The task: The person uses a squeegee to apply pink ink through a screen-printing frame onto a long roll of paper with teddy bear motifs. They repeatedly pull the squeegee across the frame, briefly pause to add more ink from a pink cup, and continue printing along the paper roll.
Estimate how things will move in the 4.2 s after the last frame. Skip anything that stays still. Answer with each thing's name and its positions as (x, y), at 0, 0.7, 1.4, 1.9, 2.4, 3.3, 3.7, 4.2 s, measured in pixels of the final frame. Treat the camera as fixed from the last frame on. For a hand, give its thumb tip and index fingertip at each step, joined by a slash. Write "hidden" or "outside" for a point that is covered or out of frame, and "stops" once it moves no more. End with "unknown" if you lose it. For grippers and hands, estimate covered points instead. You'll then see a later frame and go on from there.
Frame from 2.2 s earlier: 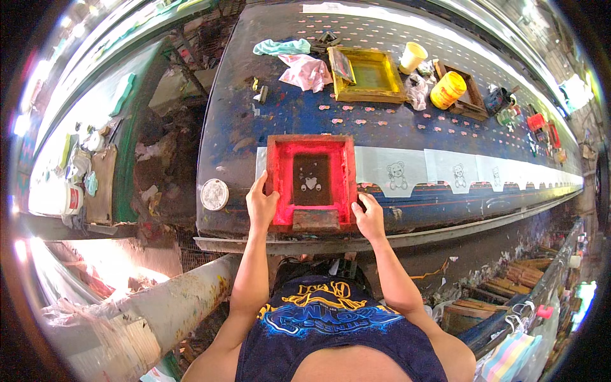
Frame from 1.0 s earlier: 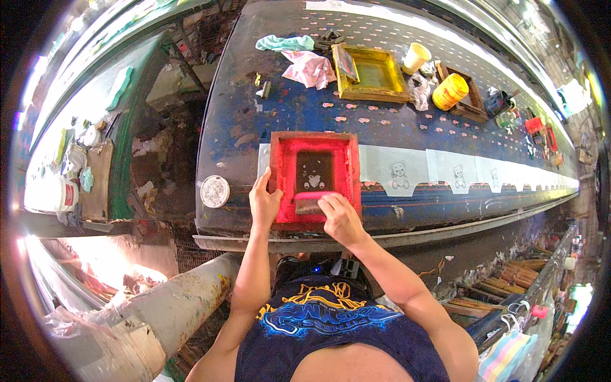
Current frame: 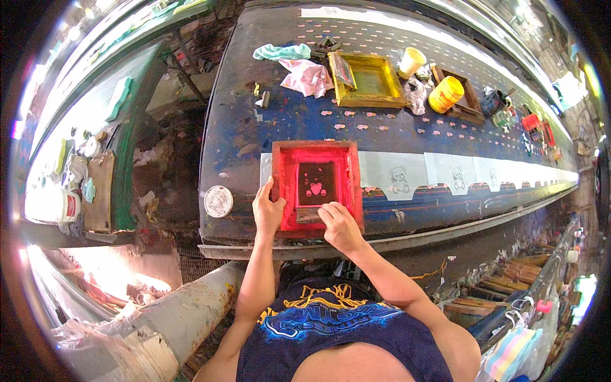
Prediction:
wooden screen-printing frame with pink ink: (316, 187) (312, 186) (383, 183) (389, 184) stops
small wooden squeegee: (315, 215) (375, 218) (375, 218) (375, 218) (375, 218) (382, 199) (380, 159) (385, 215)
left hand: (280, 199)/(269, 177) (275, 196)/(265, 175) (350, 194)/(339, 172) (356, 194)/(344, 174) (356, 194)/(345, 174) (359, 198)/(348, 178) stops
right hand: (328, 222)/(322, 213) (346, 207)/(356, 200) (415, 203)/(420, 196) (419, 202)/(423, 196) (422, 203)/(427, 195) (407, 209)/(403, 200) (400, 163)/(400, 155) (405, 220)/(402, 209)

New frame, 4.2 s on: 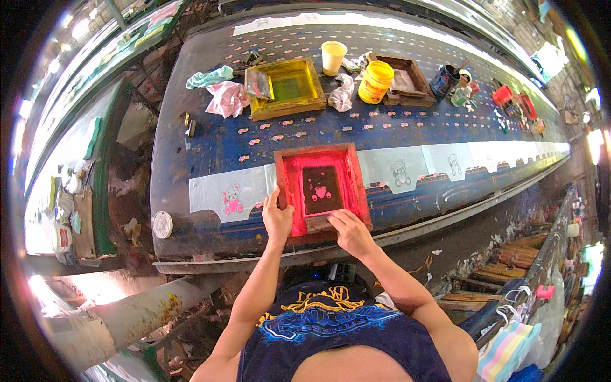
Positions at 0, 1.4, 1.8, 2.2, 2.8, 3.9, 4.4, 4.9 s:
wooden screen-printing frame with pink ink: (321, 192) (387, 180) (389, 179) (390, 180) (390, 179) (390, 180) (391, 181) (420, 171)
small wooden squeegee: (325, 223) (396, 211) (396, 211) (396, 211) (397, 207) (389, 169) (400, 209) (450, 196)
left hand: (289, 206)/(276, 187) (358, 192)/(345, 175) (360, 193)/(347, 175) (361, 193)/(349, 174) (363, 193)/(351, 174) (365, 195)/(353, 176) (365, 193)/(353, 174) (394, 187)/(385, 166)
right hand: (337, 228)/(330, 217) (421, 194)/(421, 188) (424, 194)/(423, 189) (426, 192)/(424, 190) (411, 215)/(410, 202) (400, 174)/(397, 165) (418, 203)/(423, 190) (448, 186)/(449, 181)

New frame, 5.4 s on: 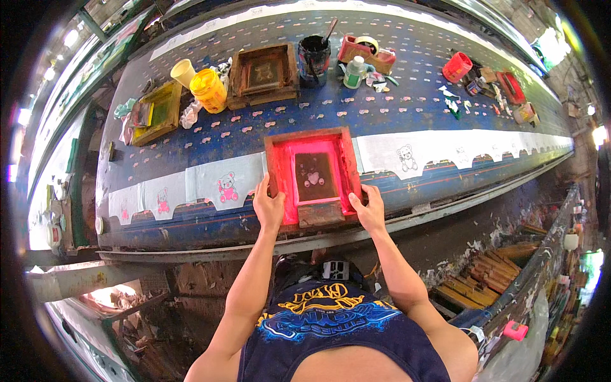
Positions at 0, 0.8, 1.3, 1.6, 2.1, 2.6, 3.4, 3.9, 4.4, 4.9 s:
wooden screen-printing frame with pink ink: (313, 179) (317, 179) (318, 179) (319, 177) (318, 179) (318, 179) (387, 164) (397, 165) stops
small wooden squeegee: (320, 214) (320, 214) (325, 216) (320, 180) (320, 167) (325, 213) (380, 200) stops
left hand: (280, 193)/(266, 173) (284, 193)/(271, 174) (286, 194)/(272, 174) (287, 195)/(272, 174) (288, 195)/(273, 175) (287, 194)/(272, 174) (356, 179)/(343, 159) (367, 176)/(355, 157) stops
right hand: (350, 194)/(359, 187) (335, 228)/(337, 209) (338, 220)/(330, 208) (332, 186)/(324, 175) (330, 171)/(323, 163) (341, 213)/(345, 197) (425, 182)/(425, 176) (431, 183)/(430, 176) (428, 197)/(434, 181) (421, 195)/(417, 185)

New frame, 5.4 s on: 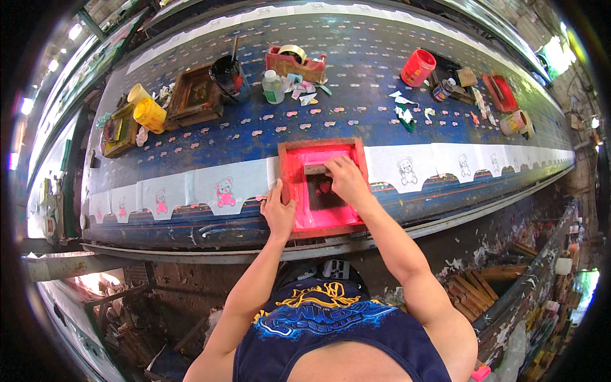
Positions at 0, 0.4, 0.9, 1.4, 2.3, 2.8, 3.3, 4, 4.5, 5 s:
wooden screen-printing frame with pink ink: (325, 186) (325, 187) (324, 187) (373, 176) (399, 177) (396, 178) (396, 178) (397, 178) (403, 177) (452, 169)
small wooden squeegee: (323, 168) (329, 194) (360, 213) (360, 213) (360, 213) (371, 208) (375, 178) (394, 211) (408, 212) (408, 212)
left hand: (294, 200)/(279, 180) (296, 201)/(280, 181) (293, 199)/(278, 180) (338, 192)/(327, 170) (366, 190)/(354, 172) (368, 191)/(356, 171) (369, 191)/(358, 171) (371, 191)/(358, 171) (373, 190)/(365, 168) (429, 180)/(422, 162)
right hand: (332, 174)/(328, 167) (339, 199)/(333, 188) (361, 207)/(370, 195) (409, 196)/(414, 187) (433, 195)/(436, 186) (415, 211)/(413, 200) (410, 181)/(408, 173) (417, 214)/(414, 205) (434, 192)/(435, 189) (473, 184)/(473, 180)

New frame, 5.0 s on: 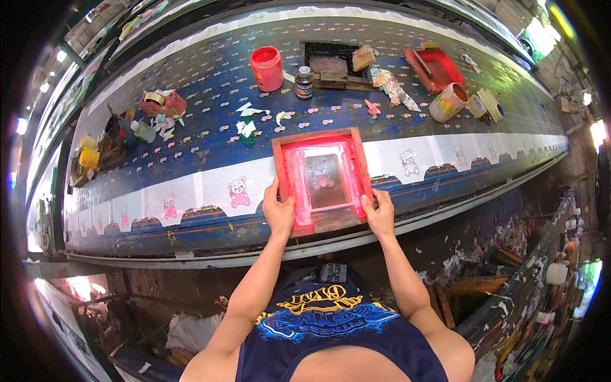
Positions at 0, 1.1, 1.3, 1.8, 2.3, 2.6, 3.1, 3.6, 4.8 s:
wooden screen-printing frame with pink ink: (323, 181) (334, 182) (333, 182) (335, 182) (334, 183) (333, 182) (333, 181) (393, 168) (398, 172)
small wooden squeegee: (334, 220) (342, 216) (341, 213) (333, 171) (335, 187) (341, 214) (342, 216) (342, 216) (411, 197)
left hand: (290, 198)/(275, 178) (302, 197)/(287, 178) (302, 198)/(287, 179) (303, 198)/(288, 179) (303, 198)/(289, 179) (305, 197)/(289, 179) (302, 196)/(288, 177) (363, 183)/(350, 164) (372, 186)/(360, 167)
right hand: (361, 197)/(367, 190) (352, 225)/(349, 211) (356, 218)/(349, 209) (343, 175)/(340, 167) (348, 190)/(342, 181) (354, 221)/(348, 209) (379, 194)/(382, 192) (427, 184)/(427, 183) (420, 206)/(418, 194)

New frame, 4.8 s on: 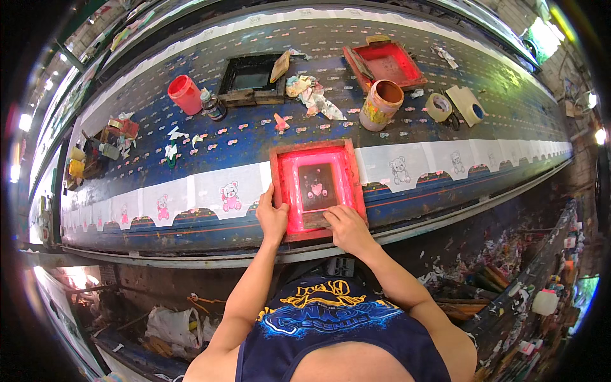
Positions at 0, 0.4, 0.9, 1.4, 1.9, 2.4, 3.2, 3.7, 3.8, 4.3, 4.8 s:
wooden screen-printing frame with pink ink: (317, 188) (317, 187) (318, 187) (317, 187) (318, 186) (318, 187) (316, 186) (350, 179) (367, 177) (390, 175) (389, 176)
small wooden squeegee: (322, 219) (324, 222) (324, 222) (325, 221) (325, 220) (315, 162) (355, 214) stops
left hand: (284, 203)/(270, 184) (285, 202)/(272, 182) (286, 201)/(272, 182) (285, 200)/(272, 182) (285, 200)/(272, 182) (285, 201)/(271, 182) (285, 200)/(271, 181) (318, 196)/(304, 174) (335, 193)/(321, 172) (362, 188)/(348, 169) (361, 189)/(349, 170)
right hand: (332, 230)/(328, 217) (322, 215)/(329, 194) (339, 188)/(349, 170) (329, 234)/(330, 218) (336, 225)/(328, 214) (322, 166)/(319, 159) (348, 209)/(353, 201) (391, 195)/(394, 191) (405, 193)/(408, 189) (424, 190)/(426, 185) (415, 216)/(421, 197)

